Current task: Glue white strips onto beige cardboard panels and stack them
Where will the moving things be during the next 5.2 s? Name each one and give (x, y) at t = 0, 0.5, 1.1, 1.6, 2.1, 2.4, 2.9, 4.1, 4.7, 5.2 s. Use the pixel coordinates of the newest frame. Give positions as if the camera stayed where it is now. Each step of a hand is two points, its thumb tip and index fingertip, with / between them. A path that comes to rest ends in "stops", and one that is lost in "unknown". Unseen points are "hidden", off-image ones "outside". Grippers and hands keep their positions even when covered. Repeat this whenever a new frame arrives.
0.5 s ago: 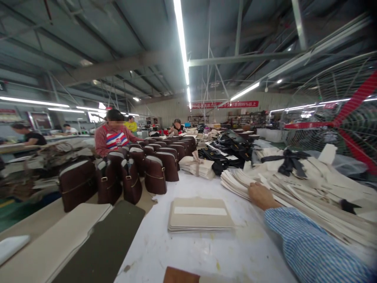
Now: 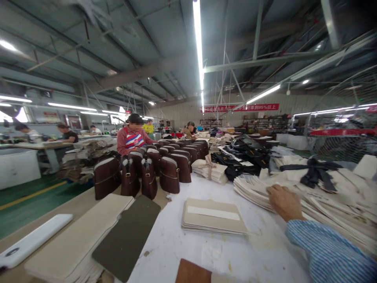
white strip: hidden (255, 213) outside outside outside outside outside outside stops
right hand: (271, 192)/(268, 194) (307, 247)/(300, 247) outside outside outside outside outside outside outside outside

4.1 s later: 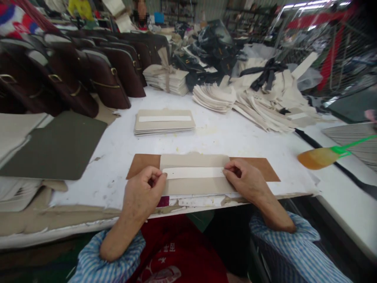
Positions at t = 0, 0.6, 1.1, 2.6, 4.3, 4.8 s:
white strip: (194, 172) (195, 172) (195, 173) (197, 172) (194, 168) (193, 156)
beige cardboard panel: (195, 175) (195, 175) (195, 175) (195, 175) (193, 172) (192, 161)
left hand: (164, 175)/(161, 181) (162, 175)/(161, 180) (162, 175)/(161, 179) (166, 177)/(172, 177) (171, 187)/(169, 175) unknown
right hand: (227, 171)/(226, 171) (226, 171)/(226, 172) (226, 172)/(227, 173) (227, 171)/(226, 174) (226, 171)/(227, 161) unknown

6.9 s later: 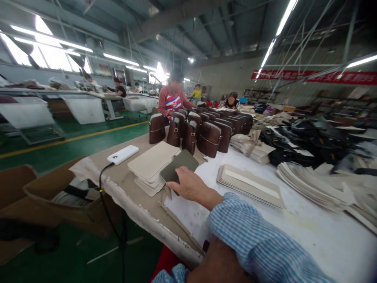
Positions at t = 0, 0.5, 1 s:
right hand: (169, 184)/(177, 175) (182, 181)/(180, 182) (215, 157)/(212, 163)

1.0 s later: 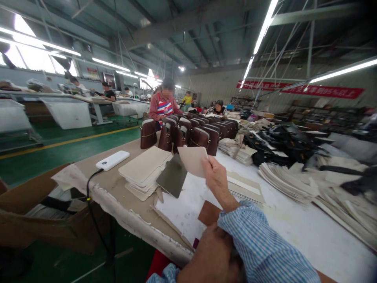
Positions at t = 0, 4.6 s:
beige cardboard panel: (193, 160) (275, 259)
right hand: (203, 160)/(200, 166) outside

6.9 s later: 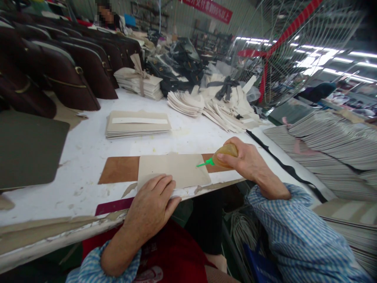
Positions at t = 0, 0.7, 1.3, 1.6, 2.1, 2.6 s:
glue bottle with green nozzle: (224, 155) (212, 157) (189, 158) (183, 158) (185, 156) (182, 157)
right hand: (218, 155)/(225, 152) (201, 153)/(205, 152) (179, 158)/(187, 156) (172, 159)/(181, 154) (174, 157)/(183, 152) (171, 159)/(179, 153)

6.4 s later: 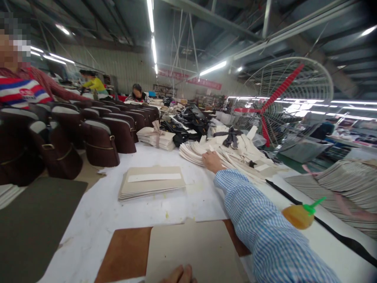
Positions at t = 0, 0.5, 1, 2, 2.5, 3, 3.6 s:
white strip: hidden hidden (219, 146) outside (194, 256) (192, 250) (192, 250)
right hand: (202, 160)/(204, 159) (202, 161)/(204, 161) (224, 149)/(222, 151) (244, 278)/(238, 273) (229, 247)/(232, 241) (227, 243)/(230, 240) (228, 243)/(231, 240)

